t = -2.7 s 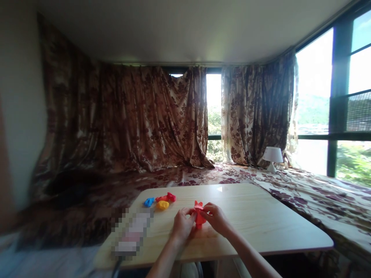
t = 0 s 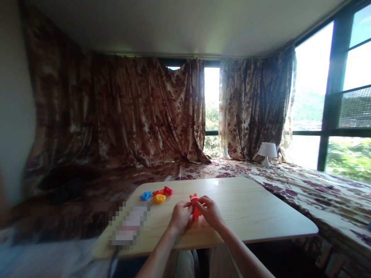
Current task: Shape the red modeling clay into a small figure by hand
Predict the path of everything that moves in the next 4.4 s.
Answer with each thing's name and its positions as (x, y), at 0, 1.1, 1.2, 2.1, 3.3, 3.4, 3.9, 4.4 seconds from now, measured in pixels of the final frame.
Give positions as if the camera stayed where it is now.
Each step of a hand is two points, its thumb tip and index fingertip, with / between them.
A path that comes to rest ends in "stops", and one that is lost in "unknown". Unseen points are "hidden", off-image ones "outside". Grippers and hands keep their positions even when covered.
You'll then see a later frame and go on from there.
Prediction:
red clay figure: (195, 206) (196, 205) (197, 205) (197, 205) (186, 198) (185, 198) (187, 202) (187, 202)
left hand: (194, 204)/(198, 204) (194, 206)/(197, 205) (195, 207)/(197, 205) (195, 207)/(197, 204) (187, 199)/(189, 199) (186, 199)/(187, 199) (186, 200)/(189, 202) (186, 200)/(188, 204)
right hand: (196, 201)/(194, 204) (200, 206)/(197, 207) (201, 206)/(199, 205) (206, 203)/(201, 199) (205, 202)/(201, 201) (198, 204)/(196, 204) (194, 207)/(191, 214) (192, 213)/(191, 216)

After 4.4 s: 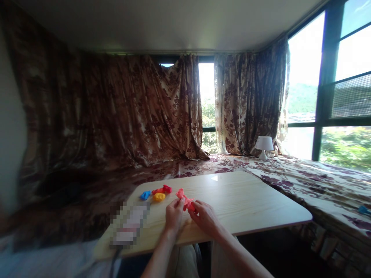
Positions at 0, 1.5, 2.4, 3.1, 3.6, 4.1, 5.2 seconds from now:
red clay figure: (186, 200) (195, 203) (191, 196) (194, 204) (195, 204) (194, 205) (193, 209)
left hand: (184, 199)/(187, 202) (193, 202)/(195, 202) (191, 194)/(193, 197) (193, 203)/(194, 200) (192, 205)/(193, 201) (189, 201)/(191, 205) (192, 204)/(190, 199)
right hand: (191, 211)/(190, 214) (204, 206)/(198, 206) (196, 208)/(196, 206) (207, 201)/(203, 200) (198, 205)/(194, 206) (196, 205)/(192, 206) (195, 208)/(192, 210)

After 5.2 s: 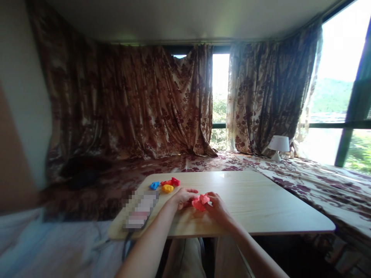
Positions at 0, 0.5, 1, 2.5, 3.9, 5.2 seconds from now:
red clay figure: (201, 202) (200, 202) (197, 199) (194, 192) stops
left hand: (201, 197)/(198, 193) (198, 198)/(197, 195) (194, 195)/(196, 193) (195, 190)/(197, 196) stops

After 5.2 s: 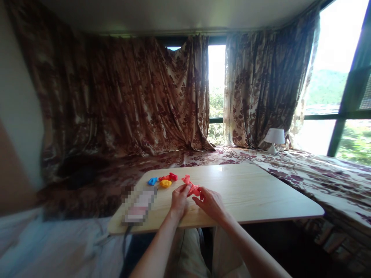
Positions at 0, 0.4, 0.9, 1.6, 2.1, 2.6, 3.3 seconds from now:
left hand: (191, 184)/(193, 184) (193, 185)/(194, 193) (194, 186)/(196, 193) (194, 187)/(196, 190) (195, 187)/(196, 190) (191, 185)/(194, 184) (192, 185)/(194, 185)
right hand: (196, 196)/(198, 196) (197, 195)/(198, 199) (198, 192)/(199, 200) (200, 188)/(199, 197) (202, 187)/(200, 196) (202, 187)/(200, 195) (200, 193)/(202, 199)

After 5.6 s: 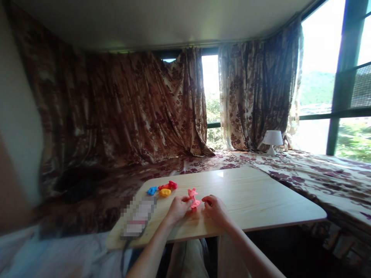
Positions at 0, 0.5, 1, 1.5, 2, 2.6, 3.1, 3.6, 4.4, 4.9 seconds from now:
red clay figure: (194, 198) (195, 202) (195, 200) (194, 199) (193, 201) (194, 202) (194, 202) (184, 192) (187, 195) (188, 196)
left hand: (194, 199)/(195, 202) (196, 201)/(197, 202) (196, 203)/(196, 201) (193, 201)/(193, 201) (191, 203)/(192, 202) (186, 201)/(188, 198) (188, 202)/(189, 200) (185, 192)/(187, 192) (187, 194)/(188, 194) (188, 194)/(189, 195)
right hand: (207, 202)/(201, 201) (198, 200)/(197, 204) (195, 199)/(194, 204) (195, 200)/(194, 202) (196, 200)/(194, 200) (201, 196)/(198, 199) (201, 197)/(198, 199) (202, 195)/(199, 195) (195, 201)/(198, 213) (194, 205)/(199, 214)

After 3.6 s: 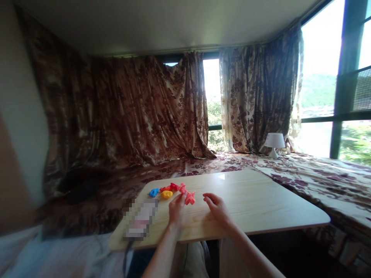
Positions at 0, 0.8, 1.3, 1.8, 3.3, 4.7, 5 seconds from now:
red clay figure: (187, 195) (189, 198) (190, 199) (191, 200) (194, 202) (194, 198) (191, 196)
left hand: (187, 194)/(190, 194) (189, 196)/(191, 196) (190, 196)/(191, 198) (191, 197)/(194, 202) (195, 200)/(195, 209) (196, 201)/(199, 199) (193, 198)/(195, 197)
right hand: (204, 198)/(201, 198) (197, 204)/(200, 216) (196, 208)/(201, 217) (198, 208)/(202, 215) (199, 209)/(200, 210) (201, 201)/(202, 211) (202, 200)/(200, 208)

